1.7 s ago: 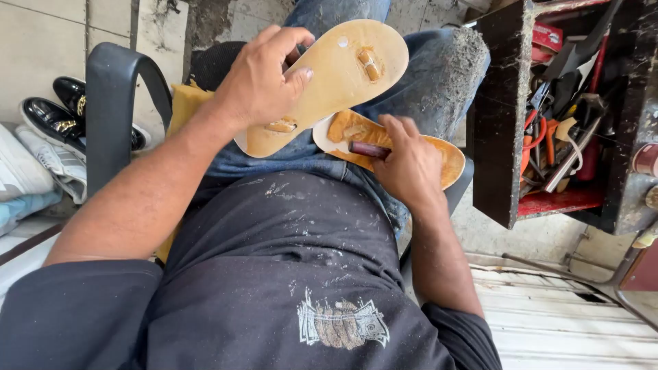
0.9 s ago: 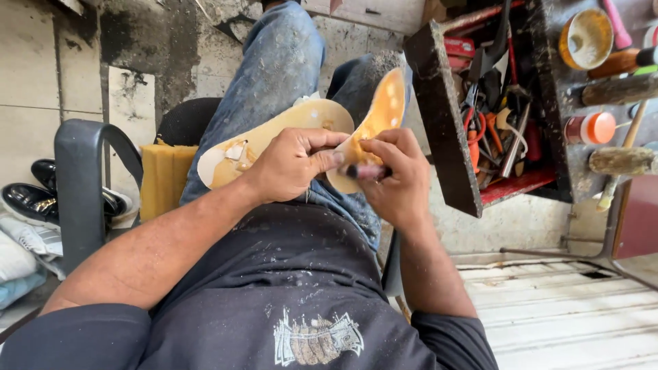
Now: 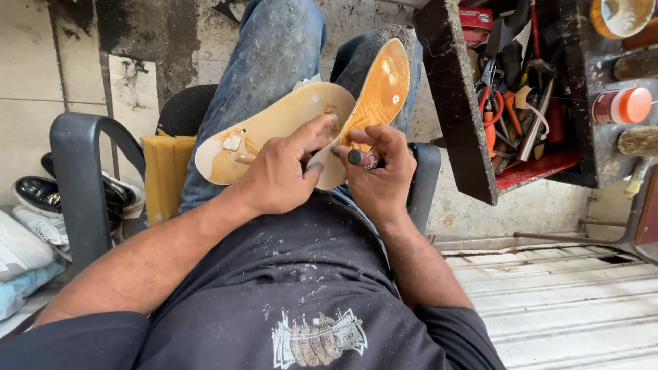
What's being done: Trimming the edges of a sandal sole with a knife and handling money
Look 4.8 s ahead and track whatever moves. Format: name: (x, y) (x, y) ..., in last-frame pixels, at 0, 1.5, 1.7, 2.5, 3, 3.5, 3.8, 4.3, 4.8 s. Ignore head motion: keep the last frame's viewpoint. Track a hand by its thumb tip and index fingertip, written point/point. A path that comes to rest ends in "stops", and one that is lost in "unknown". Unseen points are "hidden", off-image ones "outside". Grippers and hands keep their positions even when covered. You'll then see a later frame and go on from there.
beige sole with peeling orange layer: (365, 115) (367, 131) (366, 132) (395, 72) stops
knife with dark red handle: (362, 158) (384, 194) (408, 187) (438, 100) (426, 120) (430, 132) (448, 120) (448, 105) (432, 122)
left hand: (319, 168)/(336, 115) (331, 167)/(348, 128) (329, 168)/(344, 128) (372, 115)/(385, 82) (370, 129)/(393, 57) (367, 139)/(390, 61) (369, 136)/(391, 59) (365, 144)/(392, 61) (380, 122)/(368, 115)
right hand: (338, 146)/(369, 133) (361, 191)/(367, 189) (382, 168)/(379, 174) (419, 89)/(424, 86) (402, 121)/(404, 124) (404, 135)/(409, 136) (420, 123)/(425, 130) (424, 103)/(432, 100) (410, 115)/(417, 109)

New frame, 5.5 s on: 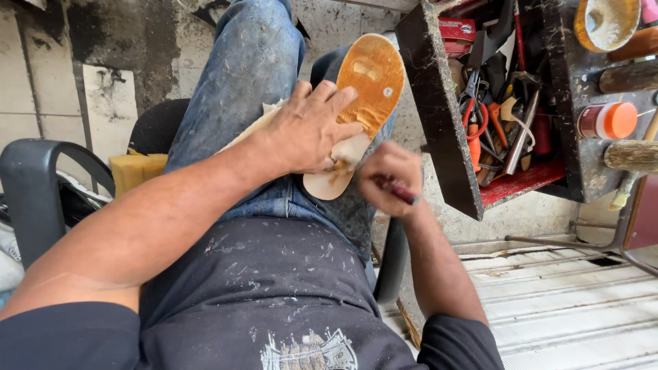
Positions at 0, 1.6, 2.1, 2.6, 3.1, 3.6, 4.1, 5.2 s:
beige sole with peeling orange layer: (356, 113) (355, 149) (269, 149) (249, 167) outside (141, 103) (321, 147) (324, 97)
beige sandal with white flower: (252, 132) hidden (257, 131) (218, 148) outside (182, 22) (347, 157) (474, 142)
knife with dark red handle: (393, 187) (461, 258) (432, 272) (487, 280) outside (298, 21) (392, 146) (363, 147)
worn wooden board: (409, 303) (409, 303) (412, 289) (423, 273) (483, 186) (271, 101) (233, 124) (233, 124)
left hand: (332, 165)/(349, 134) (325, 144)/(338, 130) (248, 153)/(244, 140) (225, 182)/(217, 176) outside (100, 133)/(108, 120) (304, 150)/(314, 137) (290, 140)/(277, 98)
right hand: (365, 173)/(364, 183) (455, 265)/(461, 264) (420, 280)/(431, 270) unknown

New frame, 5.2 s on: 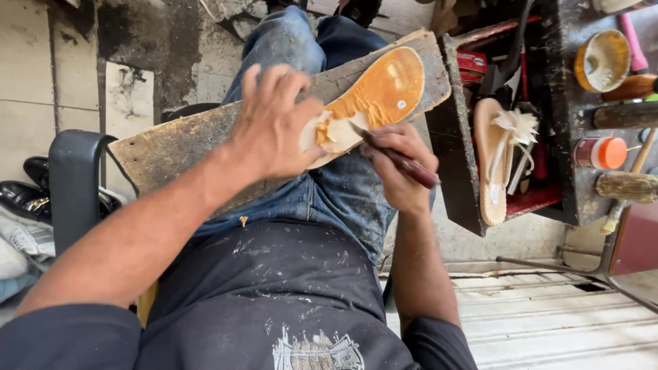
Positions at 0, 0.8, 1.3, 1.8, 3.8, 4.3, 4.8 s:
knife with dark red handle: (397, 157) (395, 117) (393, 129) (358, 178) (377, 168) (378, 142) (388, 143)
left hand: (323, 147)/(316, 107) (313, 162)/(299, 135) (319, 162)/(300, 135) (313, 160)/(300, 133) (317, 157)/(301, 129) (319, 164)/(298, 133) (330, 120)/(316, 123)
right hand: (376, 148)/(377, 141) (369, 110)/(365, 114) (369, 118)/(368, 122) (334, 154)/(335, 158) (338, 159)/(341, 162) (350, 141)/(349, 142) (365, 135)/(373, 133)

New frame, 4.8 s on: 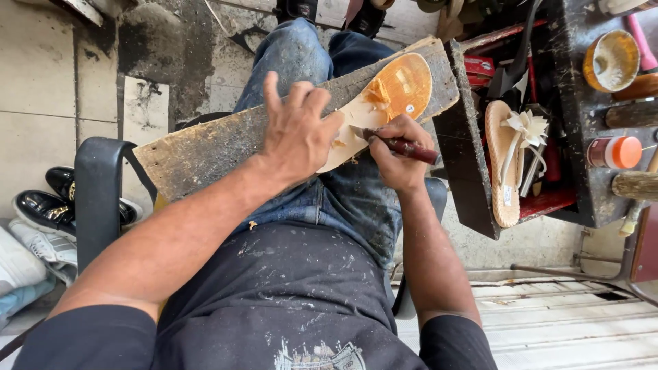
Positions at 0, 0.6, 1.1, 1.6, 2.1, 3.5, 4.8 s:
knife with dark red handle: (397, 145) (399, 141) (399, 141) (399, 145) (441, 93) (441, 111) (430, 106)
left hand: (340, 124)/(325, 127) (347, 143)/(337, 143) (347, 147)/(330, 133) (341, 115)/(331, 102) (351, 166)/(343, 137) (354, 164)/(357, 133) (353, 164)/(355, 134)
right hand: (374, 138)/(382, 135) (374, 136)/(382, 133) (376, 137)/(384, 134) (374, 137)/(383, 134) (413, 86)/(413, 92) (411, 96)/(415, 99) (419, 87)/(421, 87)

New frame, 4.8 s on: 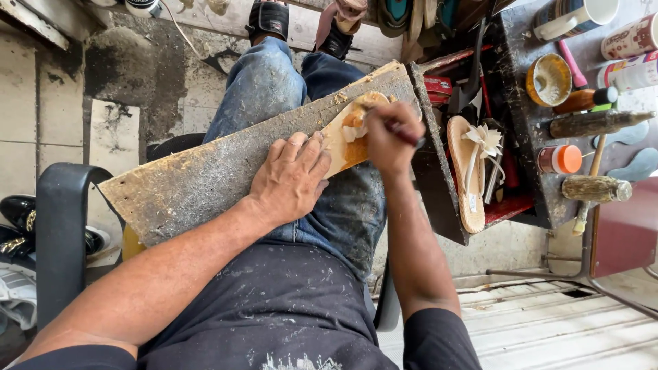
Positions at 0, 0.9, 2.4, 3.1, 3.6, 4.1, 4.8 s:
knife with dark red handle: (395, 125) (389, 140) (400, 121) (335, 190) (355, 187) (362, 148) (401, 184)
left hand: (326, 182)/(326, 154) (327, 182)/(323, 156) (328, 183)/(325, 155) (371, 112)/(356, 92) (363, 129)/(349, 121) (389, 97)/(379, 114) (334, 160)/(351, 136)
right hand: (383, 109)/(385, 109) (363, 129)/(366, 133) (379, 111)/(381, 112) (337, 177)/(344, 180) (356, 181)/(356, 181) (345, 142)/(363, 134) (376, 175)/(372, 181)

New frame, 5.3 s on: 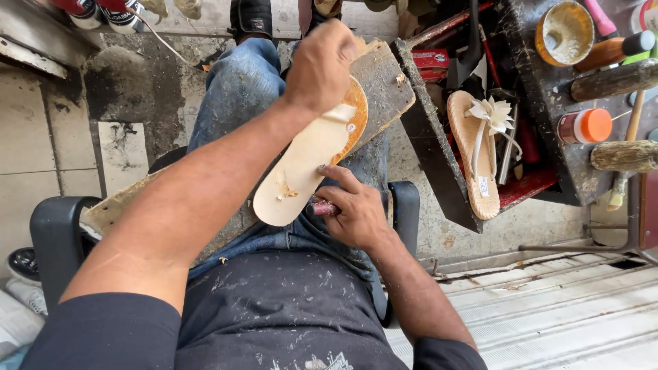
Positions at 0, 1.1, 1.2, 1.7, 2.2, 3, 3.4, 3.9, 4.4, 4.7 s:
knife with dark red handle: (325, 209) (403, 193) (419, 184) (414, 162) (409, 164) (410, 160) (388, 168) (409, 167) (427, 143) (421, 148)
left hand: (355, 50)/(360, 63) (340, 119)/(331, 100) (330, 149)/(330, 107) (319, 192)/(328, 115) (323, 189)/(328, 111) (315, 190)/(328, 113) (311, 191)/(329, 117) stops
right hand: (333, 205)/(319, 197) (387, 193)/(373, 180) (406, 184)/(389, 174) (372, 154)/(378, 161) (368, 154)/(374, 166) (375, 146)/(380, 161) (366, 153)/(373, 160) (388, 133)/(392, 147) (385, 123)/(395, 132) (390, 119)/(398, 134)

